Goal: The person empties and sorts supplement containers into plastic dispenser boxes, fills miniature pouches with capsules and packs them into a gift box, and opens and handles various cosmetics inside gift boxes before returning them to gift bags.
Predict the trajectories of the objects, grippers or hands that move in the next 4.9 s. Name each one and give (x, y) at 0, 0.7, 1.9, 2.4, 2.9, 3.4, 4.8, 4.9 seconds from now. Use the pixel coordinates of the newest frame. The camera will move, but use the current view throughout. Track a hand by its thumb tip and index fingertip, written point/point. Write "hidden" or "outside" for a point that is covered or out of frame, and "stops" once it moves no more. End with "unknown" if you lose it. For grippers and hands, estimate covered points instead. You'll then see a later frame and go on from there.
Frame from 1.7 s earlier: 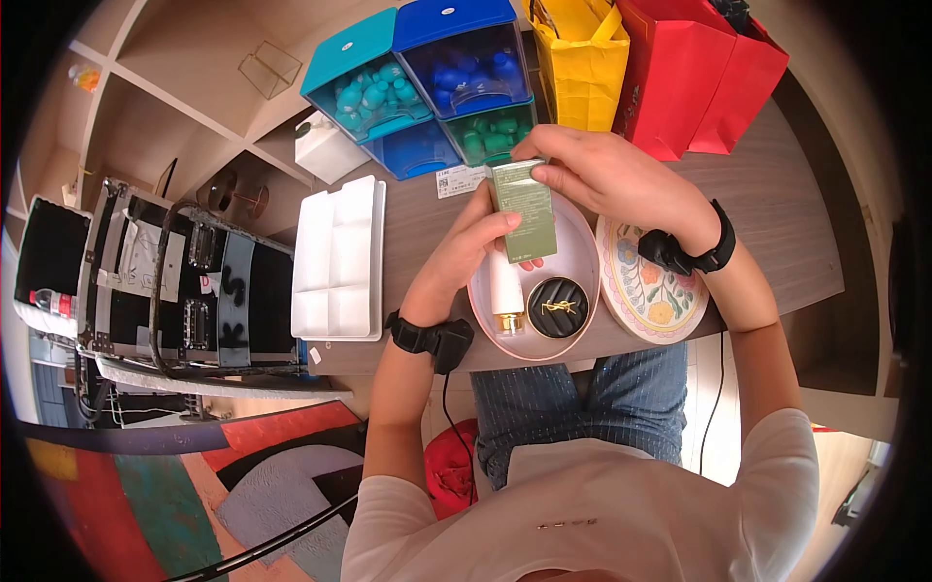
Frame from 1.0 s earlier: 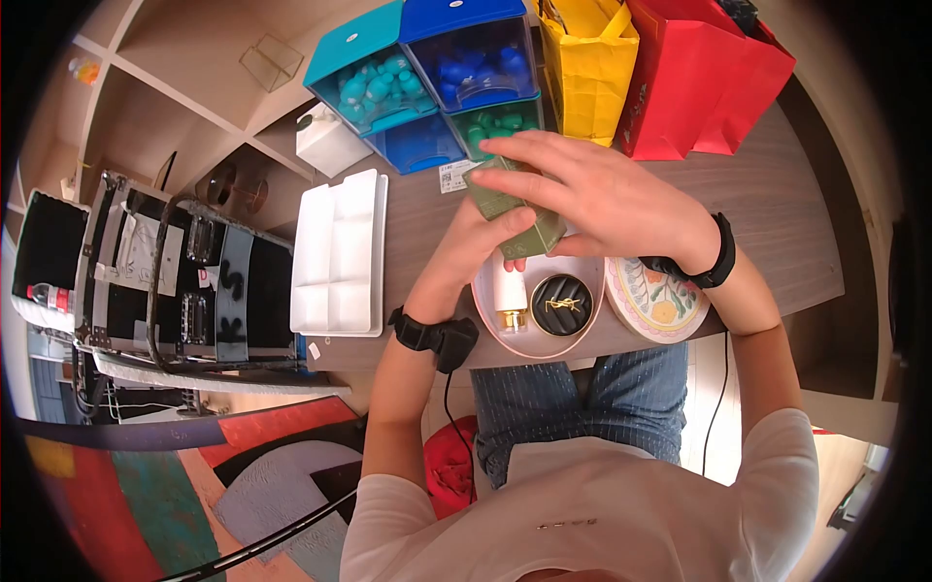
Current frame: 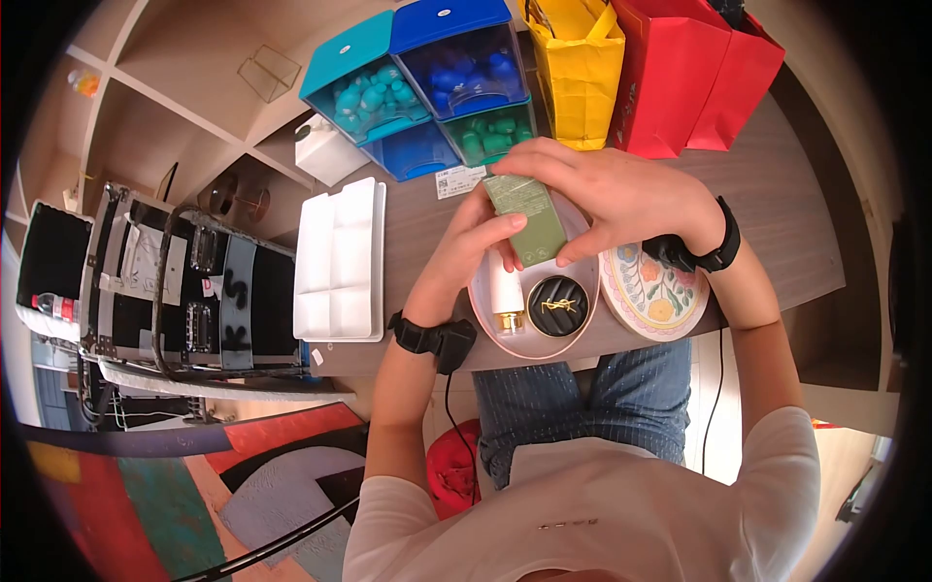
green cosmetic carton: (527, 218) (538, 230) (543, 249) stops
black and gold round compact: (558, 306) (558, 306) (558, 306) (545, 320) (544, 319) (525, 212) (488, 175) (484, 175)
left hand: (520, 213)/(522, 179) (475, 181)/(472, 154) (481, 179)/(483, 175) (482, 179)/(485, 176) (483, 180)/(485, 175) (490, 224)/(500, 154) (458, 184)/(494, 150) (434, 176)/(501, 155)
right hand: (568, 251)/(503, 166) (582, 256)/(515, 185) (567, 266)/(517, 235) (571, 328)/(545, 297) (565, 335)/(536, 296) (558, 236)/(500, 176) (533, 177)/(510, 149) (538, 185)/(512, 154)

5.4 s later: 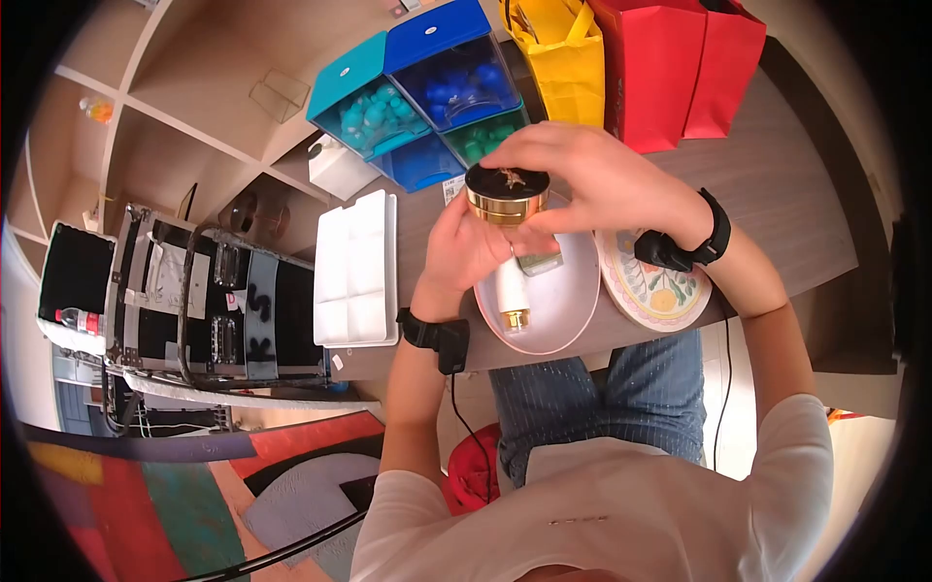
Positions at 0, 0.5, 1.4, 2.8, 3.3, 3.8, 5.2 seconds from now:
black and gold round compact: (507, 192) (503, 191) (507, 167) (508, 194) (520, 200) (539, 209) (540, 209)
left hand: (451, 179)/(522, 167) (504, 211)/(495, 156) (502, 207)/(460, 143) (527, 231)/(478, 162) (537, 237)/(486, 146) (548, 257)/(488, 141) (552, 258)/(493, 145)
right hand: (538, 215)/(490, 162) (532, 208)/(515, 174) (522, 198)/(517, 148) (539, 221)/(496, 177) (518, 180)/(493, 159) (526, 110)/(518, 123) (531, 120)/(531, 137)

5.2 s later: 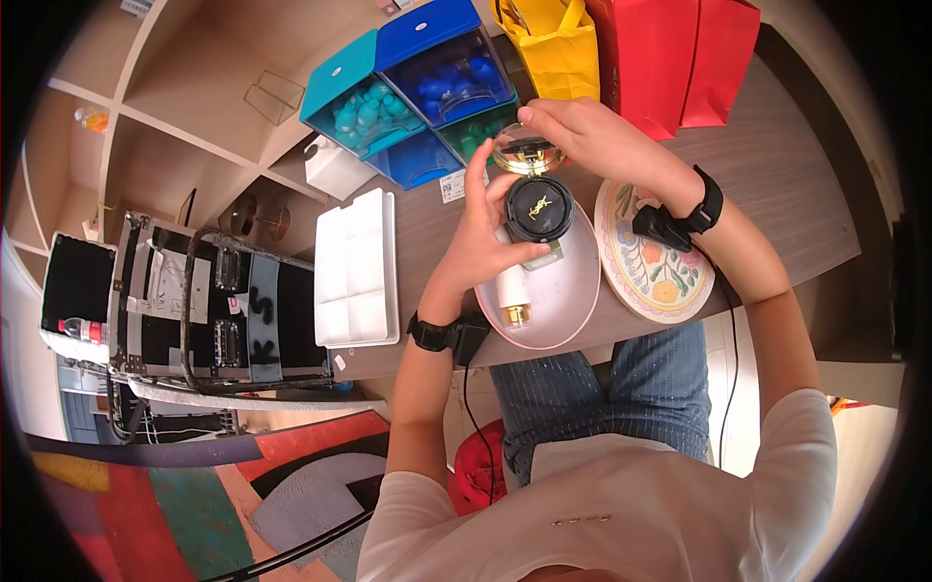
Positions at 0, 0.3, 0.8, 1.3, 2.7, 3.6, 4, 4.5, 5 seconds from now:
black and gold round compact: (537, 202) (538, 203) (539, 203) (540, 204) (502, 183) (513, 193) (513, 221) (532, 294) (541, 299)
right hand: (525, 112)/(526, 129) (524, 113)/(532, 130) (526, 114)/(532, 128) (525, 113)/(531, 128) (529, 209)/(497, 159) (531, 223)/(496, 163) (532, 244)/(498, 193) (543, 327)/(528, 265) (549, 336)/(551, 275)

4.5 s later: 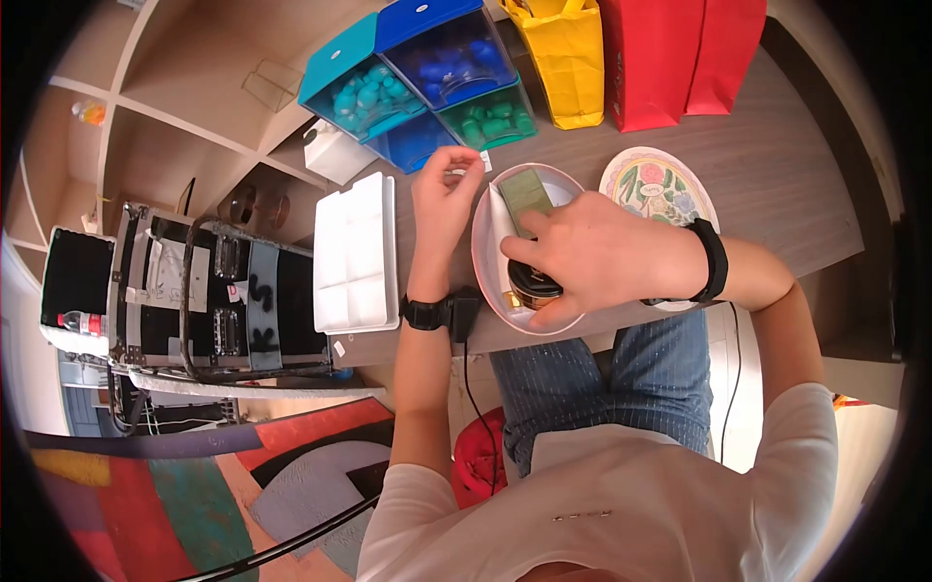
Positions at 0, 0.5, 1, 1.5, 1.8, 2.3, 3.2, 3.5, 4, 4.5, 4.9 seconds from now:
black and gold round compact: (534, 278) (543, 285) (546, 294) (566, 299) stops
left hand: (474, 165)/(476, 156) (476, 188)/(489, 172) (485, 189)/(491, 184) (478, 180)/(487, 175) (481, 182)/(490, 176) (495, 170)/(494, 175) (509, 174)/(510, 180) (502, 179)/(508, 179) stops
right hand: (545, 312)/(531, 248) (551, 321)/(553, 259) (548, 315)/(553, 266) (526, 289)/(504, 286) (530, 291)/(510, 289) (543, 287)/(507, 240) (545, 295)/(504, 251) (541, 296)/(502, 252) (543, 300)/(504, 253) (541, 298)/(502, 256) (584, 278)/(550, 211)

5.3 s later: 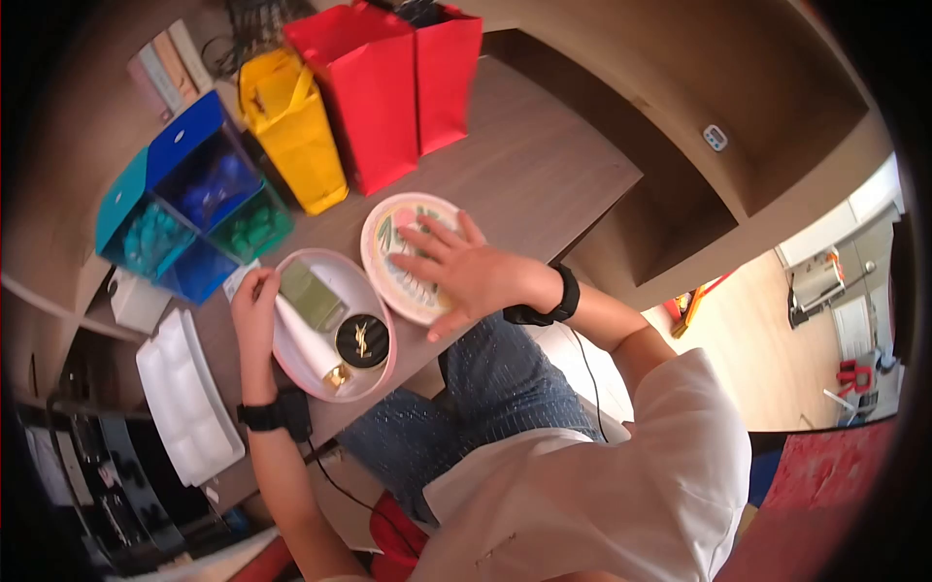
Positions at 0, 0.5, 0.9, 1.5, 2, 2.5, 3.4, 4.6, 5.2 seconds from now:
floral oval tin lid: (418, 250) (416, 250) (418, 241) (435, 209) (339, 288) (328, 312) (327, 320) stops
left hand: (274, 275)/(276, 275) (274, 274)/(278, 273) (277, 273)/(280, 270) (265, 267)/(276, 270) (245, 264)/(273, 266) (255, 273)/(273, 270) (262, 269)/(270, 262) (266, 270)/(272, 249) (265, 272)/(275, 249)
right hand: (436, 343)/(396, 260) (440, 321)/(412, 259) (438, 243)/(447, 206) (464, 199)/(452, 182) (364, 267)/(350, 248) (347, 320)/(330, 276) (344, 329)/(333, 279) (350, 276)/(332, 263) (343, 285)/(324, 256)

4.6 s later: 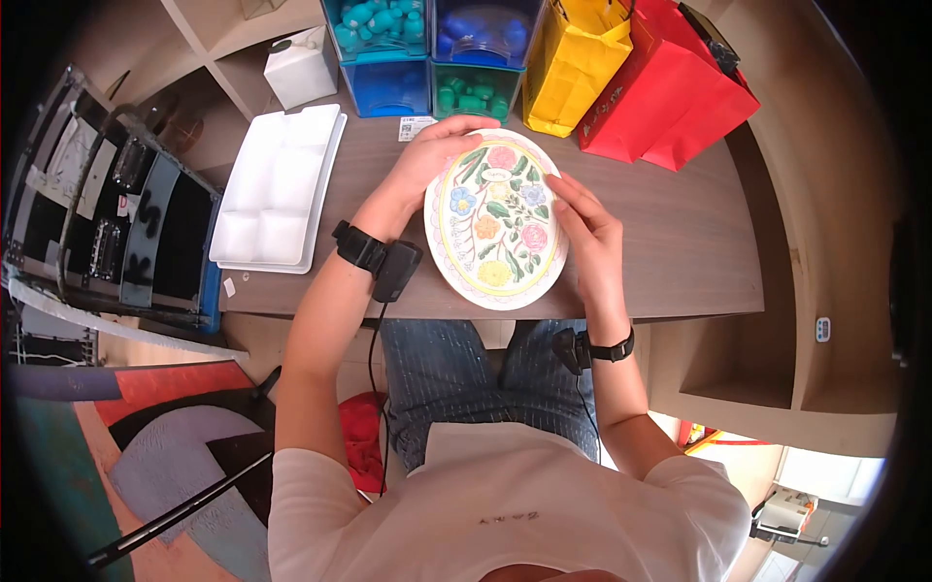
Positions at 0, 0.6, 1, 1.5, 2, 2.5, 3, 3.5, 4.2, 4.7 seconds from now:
floral oval tin lid: (497, 218) (496, 218) (495, 219) (490, 220) (488, 226) (498, 226) (498, 225) (566, 194) outside (677, 46)
left hand: (480, 135)/(496, 125) (479, 136)/(498, 126) (481, 134)/(496, 130) (479, 125)/(493, 129) (490, 133)/(504, 140) (478, 161)/(469, 132) (471, 202)/(437, 174) (515, 153)/(504, 143) (611, 146)/(603, 126) (571, 145)/(560, 122)
right hand: (560, 202)/(550, 179) (542, 203)/(542, 167) (544, 189)/(540, 156) (548, 168)/(542, 150) (541, 168)/(531, 160) (542, 187)/(547, 166) (531, 237)/(550, 208) (615, 209)/(622, 168) outside (640, 19)/(648, 4)

